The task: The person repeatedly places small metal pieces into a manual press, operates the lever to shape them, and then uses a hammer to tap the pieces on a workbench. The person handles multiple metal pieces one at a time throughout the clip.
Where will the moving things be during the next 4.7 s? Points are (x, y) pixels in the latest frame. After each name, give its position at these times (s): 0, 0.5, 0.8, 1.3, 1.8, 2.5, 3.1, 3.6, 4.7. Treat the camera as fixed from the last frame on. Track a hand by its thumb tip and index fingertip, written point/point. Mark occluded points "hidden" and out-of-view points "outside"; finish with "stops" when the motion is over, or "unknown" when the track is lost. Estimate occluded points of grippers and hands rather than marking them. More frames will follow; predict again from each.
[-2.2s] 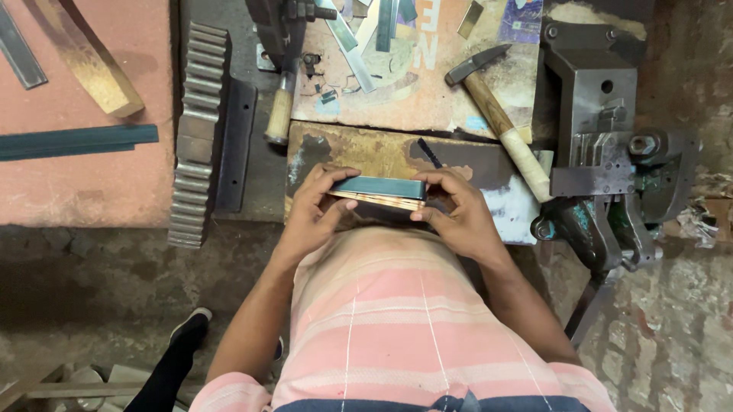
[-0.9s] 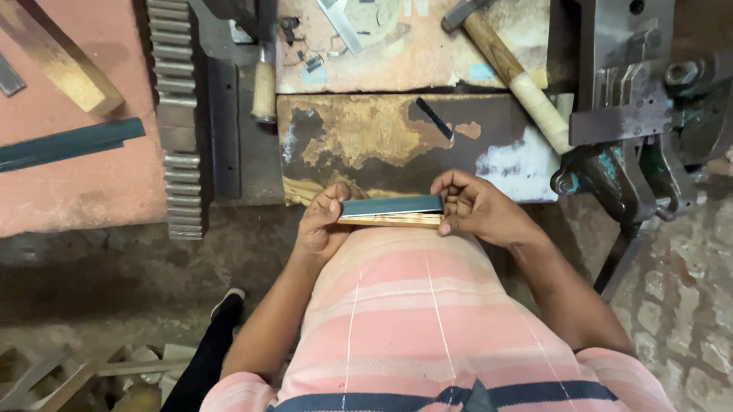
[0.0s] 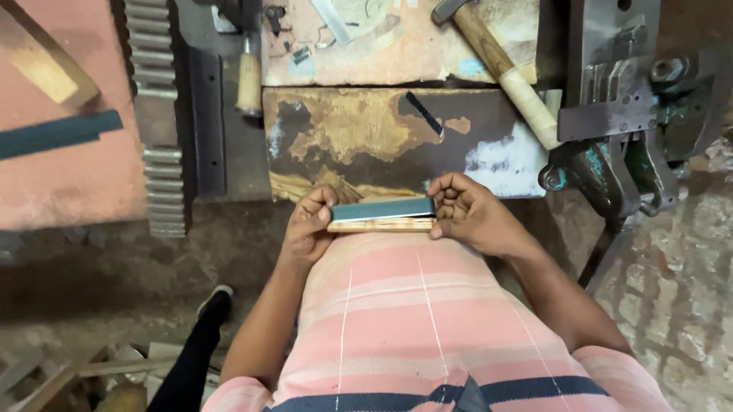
dark metal band around a wooden form: (383, 215) (381, 181) (401, 170) (380, 158) (357, 145) (361, 137) (370, 138) (379, 140) (402, 169)
wooden-handled hammer: (504, 71) (504, 71) (504, 71) (504, 71) (517, 59) (511, 136) (356, 122) (591, 195) (469, 208)
left hand: (326, 215)/(331, 209) (385, 210)/(381, 156) (403, 194)/(395, 144) (366, 170)/(377, 139) (365, 152)/(370, 113) (374, 148)/(378, 111) (402, 145)/(407, 128) (404, 143)/(409, 116) (401, 176)/(416, 152)
right hand: (427, 232)/(424, 195) (405, 205)/(426, 135) (405, 184)/(443, 122) (468, 102)/(518, 69) (476, 83)/(489, 84) (428, 119)/(433, 139) (300, 124)/(317, 132) (542, 169)/(546, 168) (463, 207)/(467, 179)

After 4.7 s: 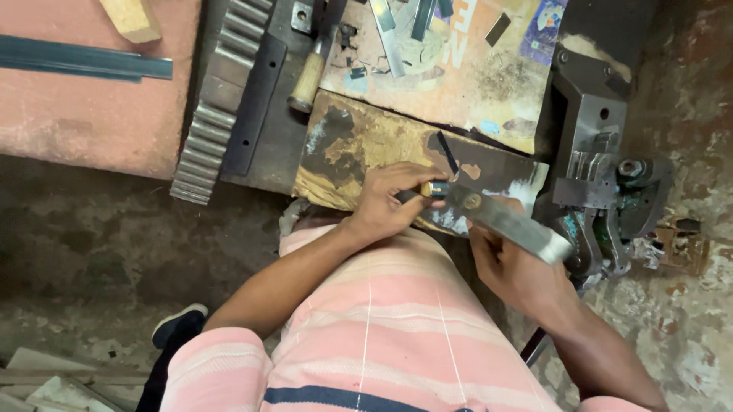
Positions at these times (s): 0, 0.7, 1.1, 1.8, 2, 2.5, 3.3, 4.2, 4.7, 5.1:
dark metal band around a wooden form: (426, 190) (426, 185) (423, 199) (414, 164) (418, 162) (419, 170) (391, 161) (399, 161) (398, 177) (396, 178)
wooden-handled hammer: (495, 227) (487, 224) (492, 227) (470, 190) (457, 179) (460, 182) (515, 216) (450, 206) (487, 194) (487, 194)
left hand: (422, 197)/(443, 177) (424, 191)/(444, 173) (425, 192)/(445, 173) (418, 175)/(413, 160) (416, 173)/(415, 150) (411, 182)/(418, 157) (377, 185)/(373, 168) (380, 171)/(373, 153) (399, 182)/(400, 171) (394, 181)/(396, 171)
right hand: (475, 232)/(484, 208) (471, 225)/(472, 221) (470, 229)/(467, 209) (457, 194)/(468, 193) (450, 187)/(458, 180) (454, 187)/(458, 182) (477, 205)/(488, 204) (444, 214)/(456, 205) (426, 196)/(442, 166) (411, 193)/(421, 168)

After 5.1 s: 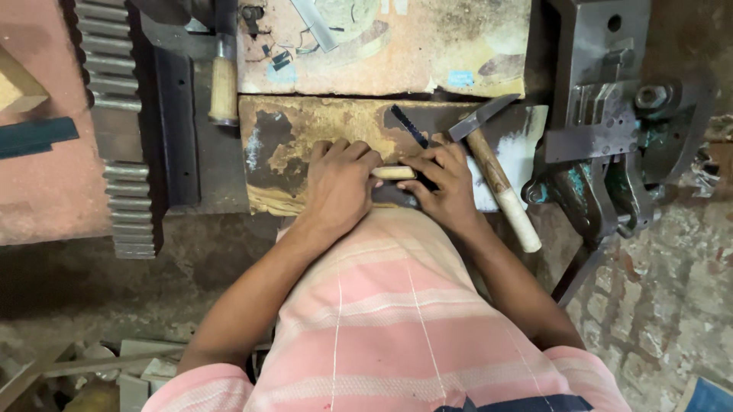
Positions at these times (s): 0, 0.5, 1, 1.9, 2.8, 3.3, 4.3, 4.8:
dark metal band around a wooden form: (380, 173) (368, 177) (366, 239) (178, 228) outside outside outside hidden
flat yellow stick marked X: hidden hidden hidden hidden hidden hidden (373, 88) (347, 144)
long blue-grey metal strip: hidden hidden hidden outside outside outside outside (41, 230)
left hand: (377, 179)/(377, 168) (358, 188)/(333, 143) (369, 266)/(353, 240) (145, 263)/(119, 234) outside outside (80, 130)/(82, 117) (123, 220)/(149, 190)
right hand: (400, 187)/(407, 158) (405, 181)/(411, 162) (421, 217)/(409, 187) (244, 202)/(229, 181) (112, 135)/(119, 116) outside (370, 124)/(370, 110) (277, 144)/(305, 118)

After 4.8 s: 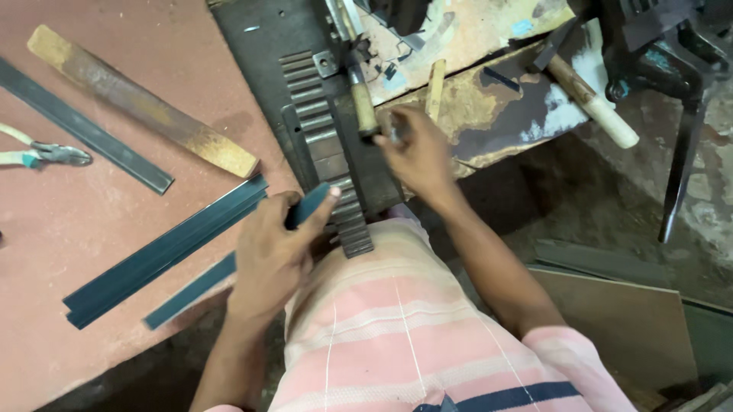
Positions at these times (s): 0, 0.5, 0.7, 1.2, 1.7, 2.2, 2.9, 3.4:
long wooden-handled file: (349, 51) (459, 68) (521, 52) (544, 122) (600, 33) (573, 78) (711, 20) (607, 84)
long blue-grey metal strip: (235, 262) (356, 254) (411, 243) (465, 102) (500, 152) (420, 167) (514, 164) (475, 122)
left hand: (303, 230)/(332, 190) (376, 263)/(366, 225) (446, 245)/(436, 213) (488, 90)/(490, 86) (549, 110)/(561, 95) (386, 190)/(382, 172) (544, 194)/(524, 156) (501, 110)/(497, 100)
right hand: (381, 139)/(397, 109) (467, 114)/(444, 96) (523, 121)/(518, 121) (550, 169)/(539, 181) (585, 104)/(569, 131) (528, 156)/(528, 152) (584, 129)/(610, 117) (587, 143)/(575, 165)

